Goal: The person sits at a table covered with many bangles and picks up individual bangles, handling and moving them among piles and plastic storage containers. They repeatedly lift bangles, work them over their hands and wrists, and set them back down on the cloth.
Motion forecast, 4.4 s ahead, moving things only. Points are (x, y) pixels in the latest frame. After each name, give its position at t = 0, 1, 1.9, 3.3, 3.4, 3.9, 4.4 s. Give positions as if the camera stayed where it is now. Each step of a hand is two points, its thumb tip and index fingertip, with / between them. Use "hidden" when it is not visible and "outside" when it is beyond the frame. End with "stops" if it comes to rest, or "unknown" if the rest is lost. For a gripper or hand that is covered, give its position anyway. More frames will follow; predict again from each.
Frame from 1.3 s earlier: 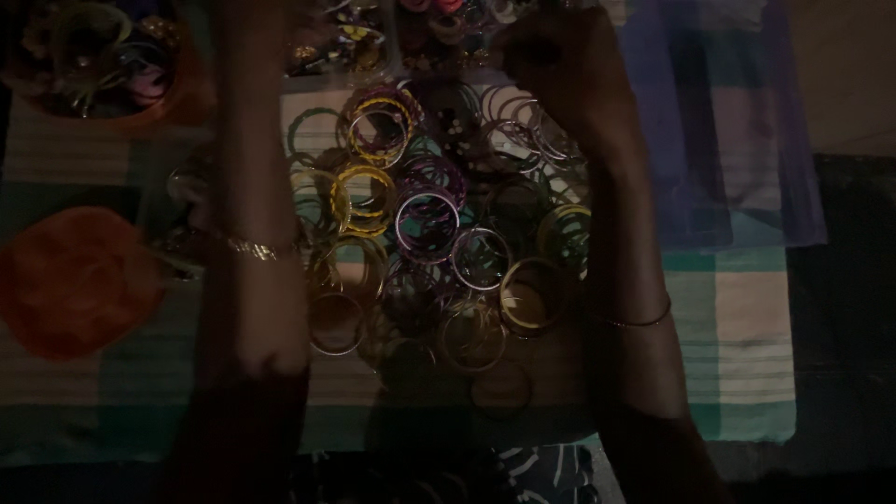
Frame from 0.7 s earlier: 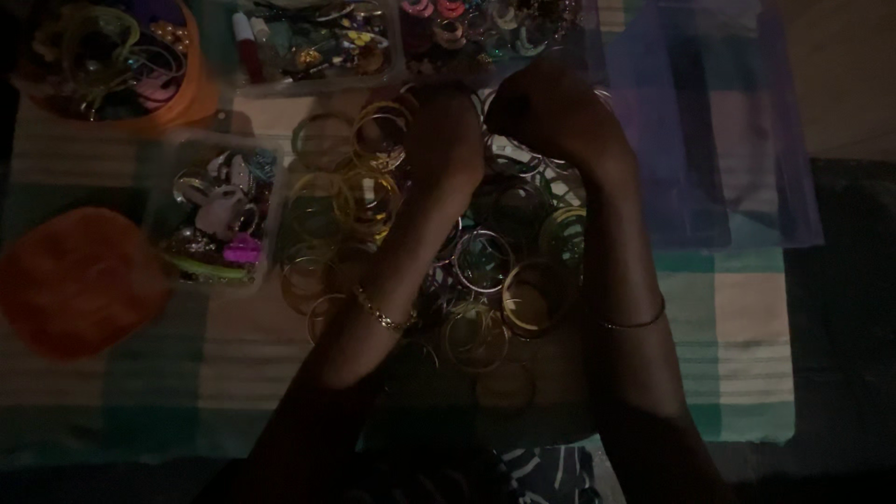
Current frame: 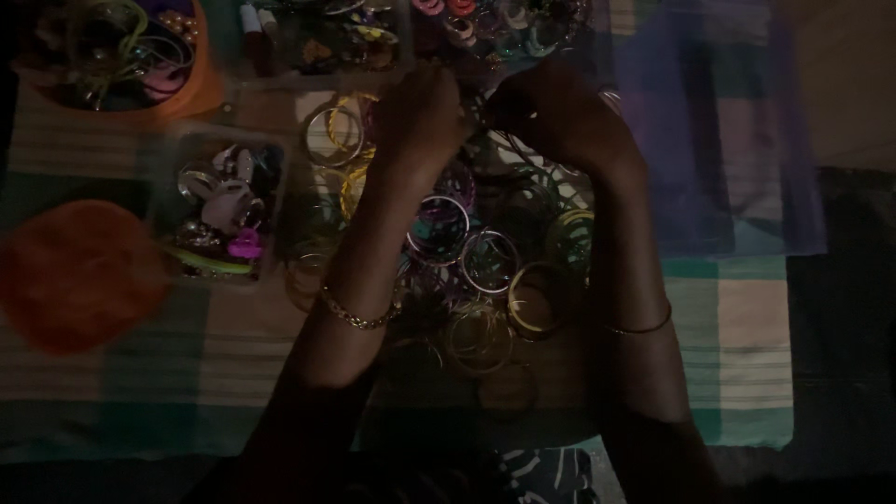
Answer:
small dark trinket: (473, 106) (447, 82) hidden hidden hidden hidden hidden
dark studded bangle: (468, 125) (468, 125) (468, 125) (490, 131) (491, 133) (482, 139) (496, 139)
left hand: (463, 117)/(446, 104) (434, 62)/(434, 61) outside (465, 132)/(469, 129) (469, 131)/(474, 129) (457, 156)/(461, 132) (466, 151)/(473, 125)
right hand: (501, 111)/(494, 103) (504, 80)/(502, 75) (500, 79)/(501, 72) (509, 153)/(527, 150) (510, 154)/(525, 148) (500, 160)/(514, 150) (512, 152)/(520, 136)

